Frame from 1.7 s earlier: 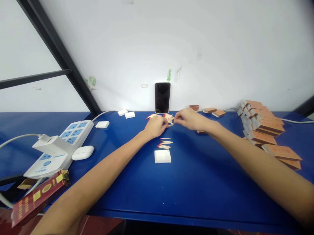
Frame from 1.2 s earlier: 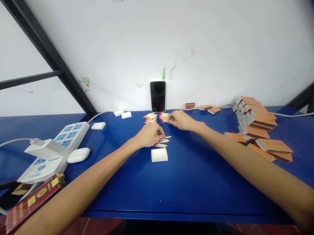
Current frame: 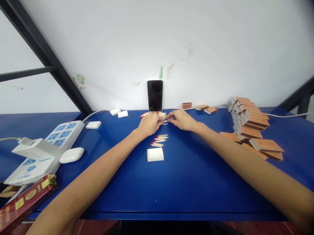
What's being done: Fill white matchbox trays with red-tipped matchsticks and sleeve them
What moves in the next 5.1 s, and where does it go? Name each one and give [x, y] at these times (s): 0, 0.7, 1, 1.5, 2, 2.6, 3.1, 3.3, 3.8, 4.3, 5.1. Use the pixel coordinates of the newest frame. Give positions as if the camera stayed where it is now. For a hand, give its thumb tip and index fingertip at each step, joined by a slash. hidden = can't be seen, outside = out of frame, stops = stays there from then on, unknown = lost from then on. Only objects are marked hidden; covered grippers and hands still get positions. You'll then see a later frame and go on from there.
left hand: [162, 122]/[163, 123] [162, 123]/[162, 125] [159, 134]/[160, 138] [146, 124]/[148, 121] [143, 122]/[144, 124] [146, 125]/[146, 126] [163, 134]/[163, 136] [153, 124]/[153, 125] [151, 125]/[153, 123] [153, 130]/[152, 130] [155, 131]/[157, 132]
right hand: [169, 120]/[167, 121] [167, 119]/[165, 121] [165, 121]/[166, 123] [163, 126]/[164, 128] [163, 120]/[162, 121] [161, 134]/[162, 136] [165, 118]/[164, 119] [163, 119]/[162, 120] [161, 119]/[160, 121] [163, 127]/[164, 128] [162, 131]/[163, 131]

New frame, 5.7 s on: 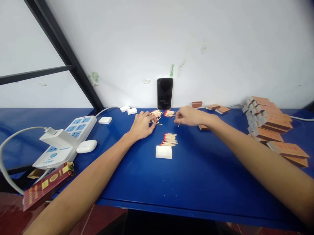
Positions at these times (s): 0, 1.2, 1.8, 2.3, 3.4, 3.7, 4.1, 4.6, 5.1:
left hand: [155, 123]/[156, 123] [155, 126]/[154, 127] [170, 131]/[171, 134] [154, 121]/[154, 120] [152, 122]/[152, 122] [151, 122]/[151, 123] [149, 126]/[150, 129] [151, 127]/[152, 129] [154, 126]/[152, 128]
right hand: [175, 123]/[179, 126] [171, 134]/[174, 135] [174, 117]/[172, 117] [173, 117]/[171, 117] [170, 133]/[172, 134] [173, 117]/[172, 119] [173, 123]/[173, 125] [164, 124]/[163, 125] [173, 129]/[175, 130]

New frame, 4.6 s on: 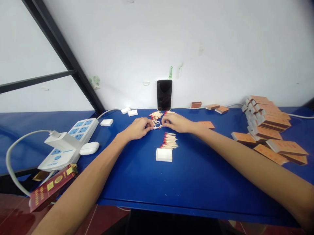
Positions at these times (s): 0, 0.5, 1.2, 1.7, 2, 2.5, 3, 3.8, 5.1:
left hand: [152, 128]/[153, 130] [154, 127]/[153, 129] [154, 125]/[157, 127] [152, 126]/[154, 129] [153, 127]/[154, 129] [159, 124]/[159, 127] [159, 123]/[160, 123] [153, 125]/[151, 126] [173, 173]/[165, 156]
right hand: [164, 125]/[163, 126] [173, 130]/[175, 131] [165, 123]/[165, 125] [156, 128]/[162, 130] [167, 125]/[168, 128] [167, 127]/[167, 128] [163, 127]/[164, 128] [169, 127]/[170, 128] [167, 146]/[170, 138]

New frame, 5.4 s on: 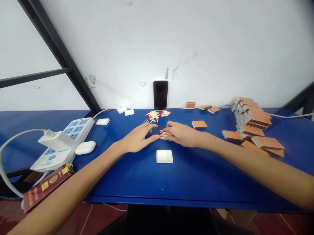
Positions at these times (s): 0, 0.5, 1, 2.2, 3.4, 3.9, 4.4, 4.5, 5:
bunch of red-tipped matchsticks: [164, 134] [166, 136] [165, 135] [164, 151] [165, 154] [162, 152] [161, 153] [162, 153] [165, 152]
left hand: [160, 137]/[160, 128] [165, 138]/[162, 138] [162, 136]/[161, 138] [163, 158]/[162, 155] [162, 151]/[164, 152] [160, 151]/[164, 148] [165, 157]/[161, 157] [164, 157]/[164, 157] [167, 156]/[163, 148]
right hand: [164, 138]/[165, 137] [166, 138]/[165, 137] [171, 137]/[168, 138] [168, 153]/[165, 151] [171, 149]/[168, 152] [171, 151]/[163, 154] [156, 140]/[149, 132] [155, 142]/[148, 134] [168, 139]/[168, 139]

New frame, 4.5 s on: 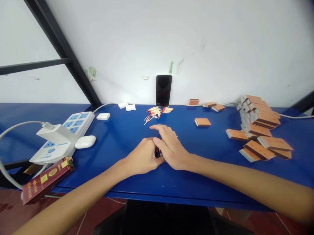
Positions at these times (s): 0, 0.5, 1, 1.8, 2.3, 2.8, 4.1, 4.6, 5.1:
orange matchbox sleeve: [203, 122] [203, 122] [203, 122] [203, 122] [203, 122] [203, 122] [201, 127] [176, 145] [178, 145]
left hand: [165, 154]/[165, 154] [168, 154]/[164, 145] [166, 148]/[168, 142] [160, 140]/[160, 144] [165, 150]/[165, 154] [163, 151]/[167, 149] [162, 151]/[164, 137] [162, 152]/[167, 145] [163, 154]/[168, 146]
right hand: [156, 138]/[149, 130] [169, 136]/[169, 136] [178, 138]/[180, 141] [173, 147]/[174, 150] [170, 146]/[168, 153] [171, 151]/[173, 151] [196, 132]/[189, 128] [173, 152]/[169, 139] [178, 152]/[173, 142]

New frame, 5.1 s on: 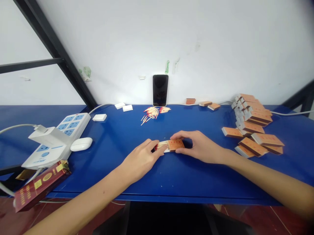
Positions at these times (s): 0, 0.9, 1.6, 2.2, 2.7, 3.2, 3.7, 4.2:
white matchbox tray: [164, 147] [165, 147] [164, 147] [163, 147] [177, 167] hidden hidden hidden
orange matchbox sleeve: [177, 144] [178, 143] [176, 145] [178, 146] [201, 170] hidden hidden hidden
white matchbox tray: [120, 105] [120, 105] [120, 105] [120, 105] [120, 105] [121, 111] [123, 117] [126, 125]
white matchbox tray: [128, 108] [128, 108] [128, 108] [128, 108] [128, 108] [128, 108] [129, 108] [134, 128]
orange matchbox sleeve: [206, 103] [206, 103] [206, 103] [206, 103] [206, 103] [206, 103] [201, 104] [191, 122]
left hand: [162, 153]/[166, 145] [158, 152]/[167, 145] [160, 152]/[168, 147] [168, 145]/[168, 143] [182, 164]/[181, 158] [124, 108]/[124, 105] [129, 112]/[128, 110] [128, 131]/[129, 130]
right hand: [177, 151]/[171, 141] [177, 151]/[172, 141] [175, 151]/[172, 144] [175, 155]/[171, 148] [196, 179]/[189, 170] [218, 120]/[213, 111] [199, 108]/[198, 103] [194, 126]/[187, 122]

